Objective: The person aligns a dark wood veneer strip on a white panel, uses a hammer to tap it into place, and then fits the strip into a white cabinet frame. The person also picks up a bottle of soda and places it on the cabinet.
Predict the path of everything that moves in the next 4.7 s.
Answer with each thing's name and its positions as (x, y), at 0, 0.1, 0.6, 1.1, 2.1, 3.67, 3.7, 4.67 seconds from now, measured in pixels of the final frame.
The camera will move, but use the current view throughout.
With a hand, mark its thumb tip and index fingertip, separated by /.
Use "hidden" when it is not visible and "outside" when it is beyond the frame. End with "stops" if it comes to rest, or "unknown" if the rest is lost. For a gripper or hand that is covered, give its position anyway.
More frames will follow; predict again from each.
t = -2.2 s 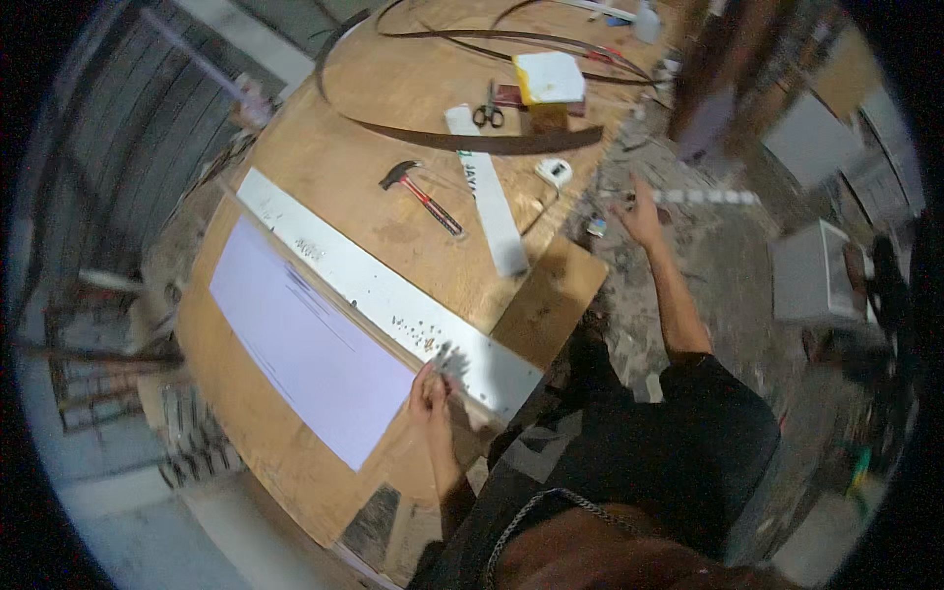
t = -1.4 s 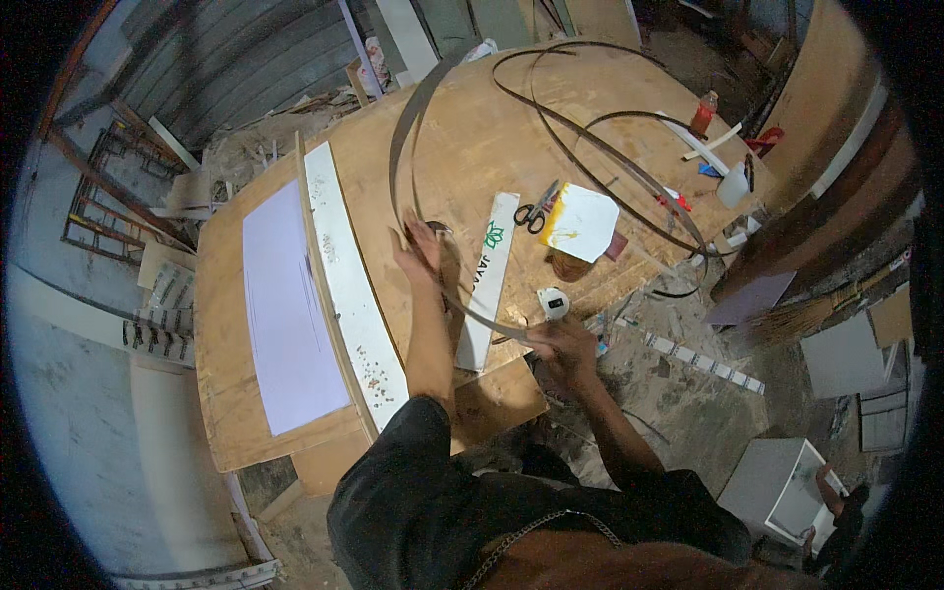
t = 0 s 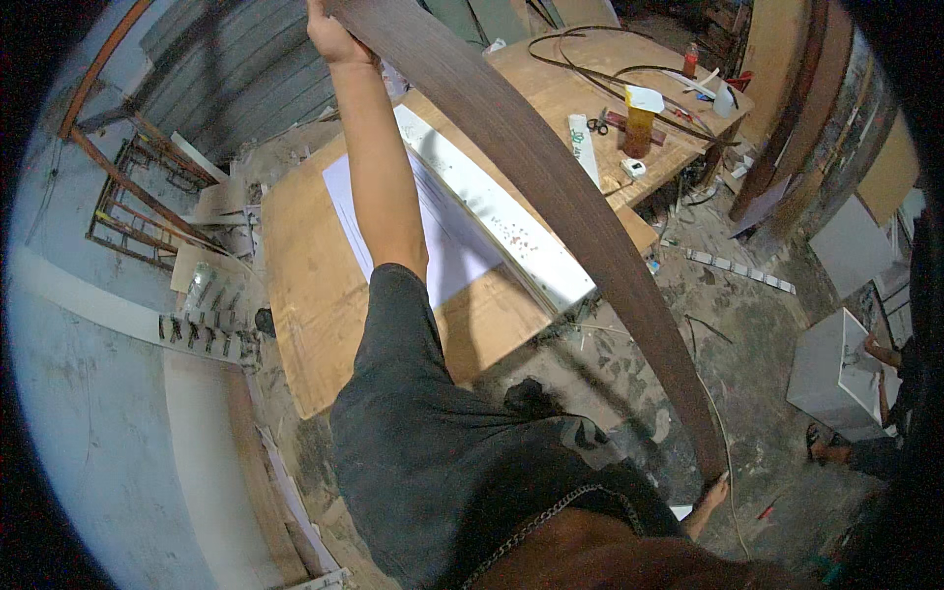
dark wood veneer strip: (513, 136) (557, 152) (685, 230) (682, 288) (649, 345) (483, 393) (482, 389) (590, 432)
left hand: outside outside (690, 91)/(706, 89) (737, 289)/(739, 275) (667, 391)/(664, 384) (569, 449)/(569, 432) (574, 445)/(575, 431) (529, 399)/(582, 355)
right hand: (730, 471)/(725, 470) (722, 499)/(723, 504) (699, 566)/(691, 575) (698, 538)/(695, 547) (695, 549)/(697, 554) (620, 429)/(616, 405) (617, 440)/(612, 410) (607, 437)/(601, 416)

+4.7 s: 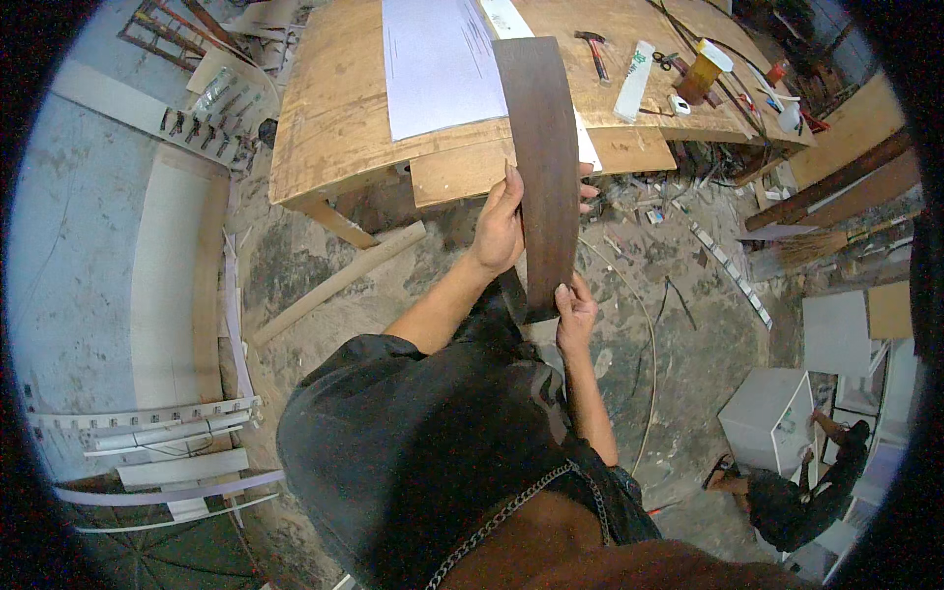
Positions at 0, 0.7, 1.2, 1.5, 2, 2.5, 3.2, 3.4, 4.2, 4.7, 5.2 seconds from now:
dark wood veneer strip: (549, 243) (538, 231) (525, 161) (523, 147) (521, 147) (523, 145) (518, 134) (519, 133) (517, 124) (516, 119) (513, 111)
left hand: (505, 160)/(569, 155) (490, 129)/(512, 135) (503, 108)/(484, 105) (510, 130)/(496, 110) (512, 131)/(503, 109) (513, 132)/(505, 111) (510, 124)/(500, 103) (511, 123)/(501, 102) (509, 121)/(497, 100) (506, 124)/(498, 102) (502, 115)/(499, 105)
right hand: (558, 286)/(559, 266) (547, 271)/(573, 242) (517, 199)/(534, 165) (516, 178)/(530, 154) (517, 179)/(526, 158) (521, 182)/(521, 157) (519, 172)/(519, 150) (517, 169)/(518, 148) (511, 154)/(514, 136) (509, 144)/(510, 126) (508, 136)/(509, 118)

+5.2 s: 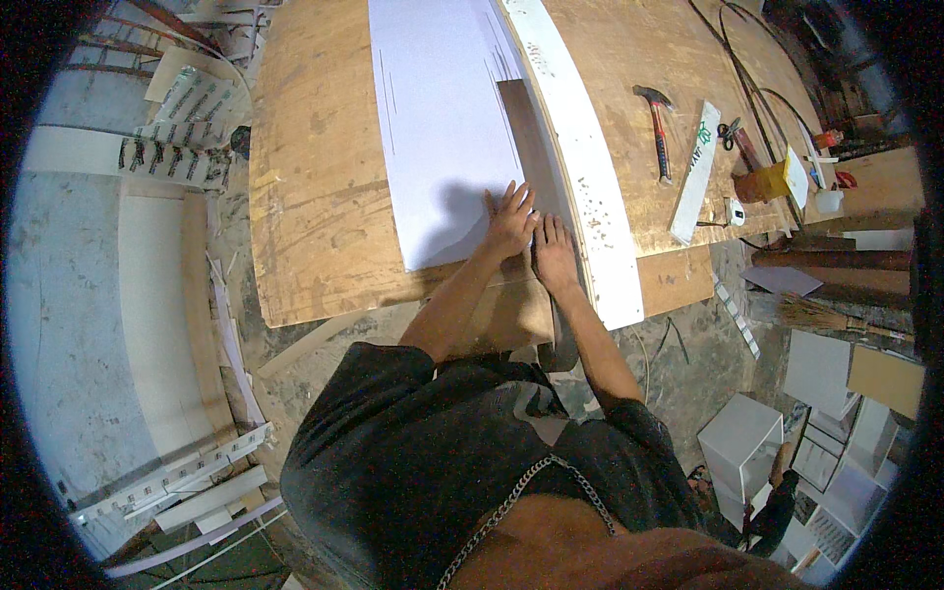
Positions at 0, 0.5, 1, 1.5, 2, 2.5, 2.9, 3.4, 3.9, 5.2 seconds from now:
dark wood veneer strip: (550, 209) (547, 200) (552, 213) (546, 201) (545, 196) (544, 185) (536, 179) (543, 234) (552, 223) (550, 216)
claw hammer with red and black handle: (659, 131) (659, 131) (659, 131) (659, 131) (659, 131) (659, 131) (659, 131) (659, 131) (660, 133) (543, 129)
left hand: (537, 216)/(531, 193) (534, 212)/(529, 191) (536, 215)/(530, 186) (536, 217)/(529, 190) (534, 213)/(529, 192) (535, 211)/(531, 190) (529, 210)/(526, 185) (524, 204)/(516, 182) (547, 224)/(537, 189) (553, 232)/(535, 187)
right hand: (542, 245)/(544, 219) (539, 235)/(540, 207) (544, 261)/(549, 232) (540, 244)/(543, 218) (539, 235)/(542, 210) (542, 221)/(545, 196) (534, 207)/(537, 179) (518, 179)/(527, 150) (657, 167)/(672, 171) (559, 172)/(561, 144)

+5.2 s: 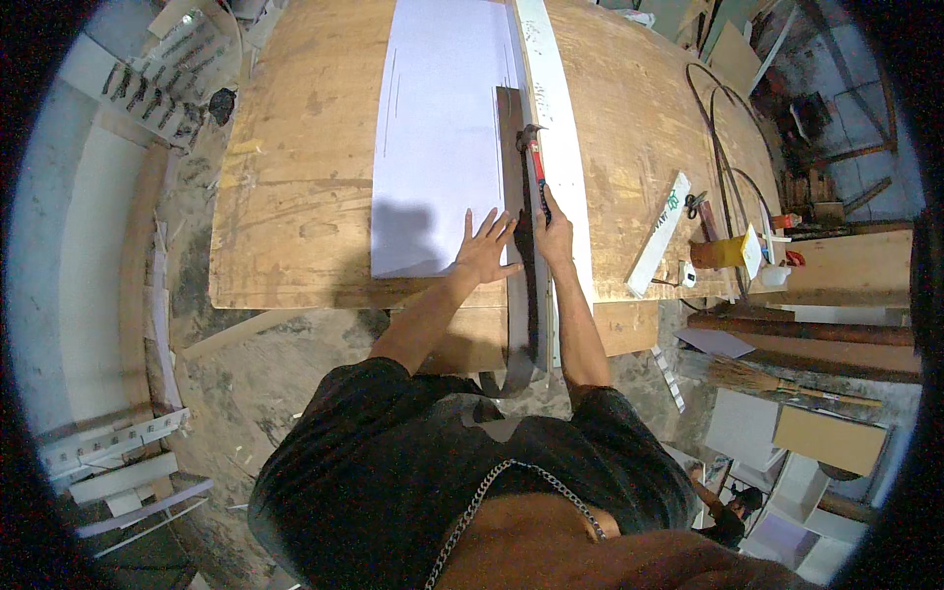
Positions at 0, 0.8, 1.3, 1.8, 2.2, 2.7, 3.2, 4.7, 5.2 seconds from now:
dark wood veneer strip: (521, 251) (522, 263) (524, 279) (523, 258) (524, 255) (524, 253) (525, 249) stops
left hand: (520, 267)/(512, 220) (516, 254)/(512, 219) (513, 308)/(492, 279) (512, 291)/(505, 263) (514, 285)/(504, 257) (514, 272)/(508, 249) (513, 258)/(512, 235) (511, 225)/(507, 203) (518, 293)/(504, 266)

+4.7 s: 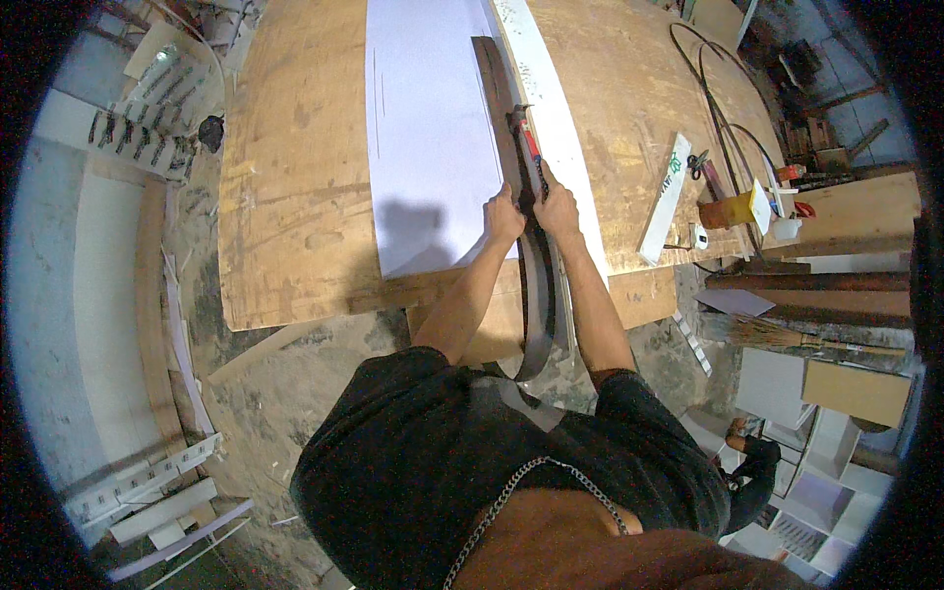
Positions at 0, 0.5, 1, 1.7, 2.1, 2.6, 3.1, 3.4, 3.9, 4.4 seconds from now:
dark wood veneer strip: (529, 221) (531, 224) (529, 222) (527, 216) (527, 211) (525, 207) (525, 204) (524, 200) (523, 197) (521, 186)
left hand: (514, 206)/(506, 185) (530, 273)/(512, 248) (529, 270)/(515, 246) (526, 261)/(508, 230) (526, 252)/(508, 223) (525, 246)/(510, 220) (523, 237)/(507, 212) (521, 232)/(504, 204) (521, 222)/(501, 192) (520, 212)/(500, 181)

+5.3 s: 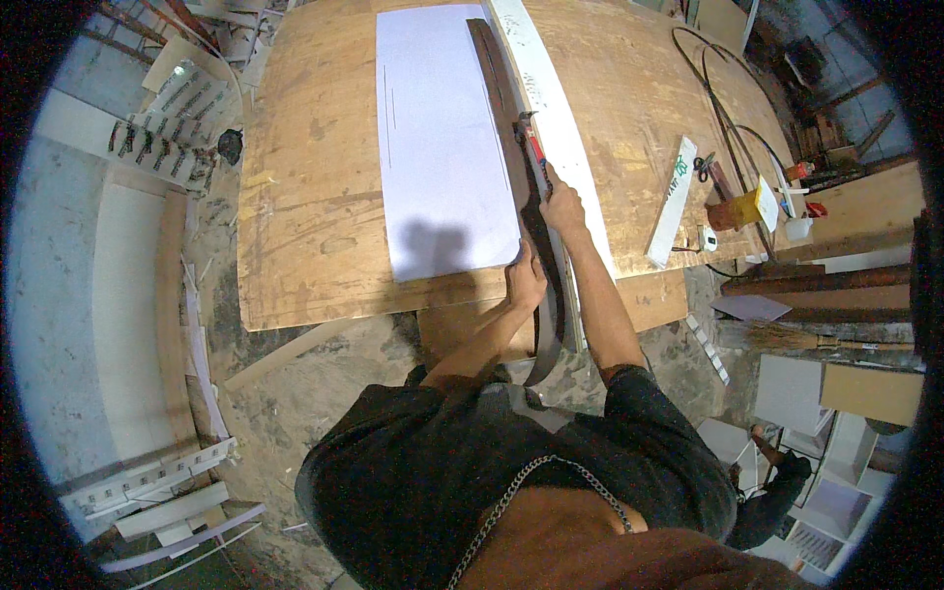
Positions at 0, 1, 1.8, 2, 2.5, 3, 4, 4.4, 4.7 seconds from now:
dark wood veneer strip: (528, 199) (523, 188) (517, 175) stops
claw hammer with red and black handle: (537, 152) (534, 145) (528, 128) (528, 130) (532, 142) stops
left hand: (535, 258)/(521, 237) (527, 231)/(515, 211) (526, 224)/(510, 203) (525, 221)/(510, 199) (526, 209)/(507, 185) (537, 246)/(520, 223) (528, 219)/(510, 199) (529, 211)/(506, 187) (537, 252)/(520, 229)
right hand: (549, 199)/(549, 163) (547, 191)/(549, 158) (537, 173)/(541, 138) (538, 177)/(541, 141) (541, 190)/(544, 153) stops

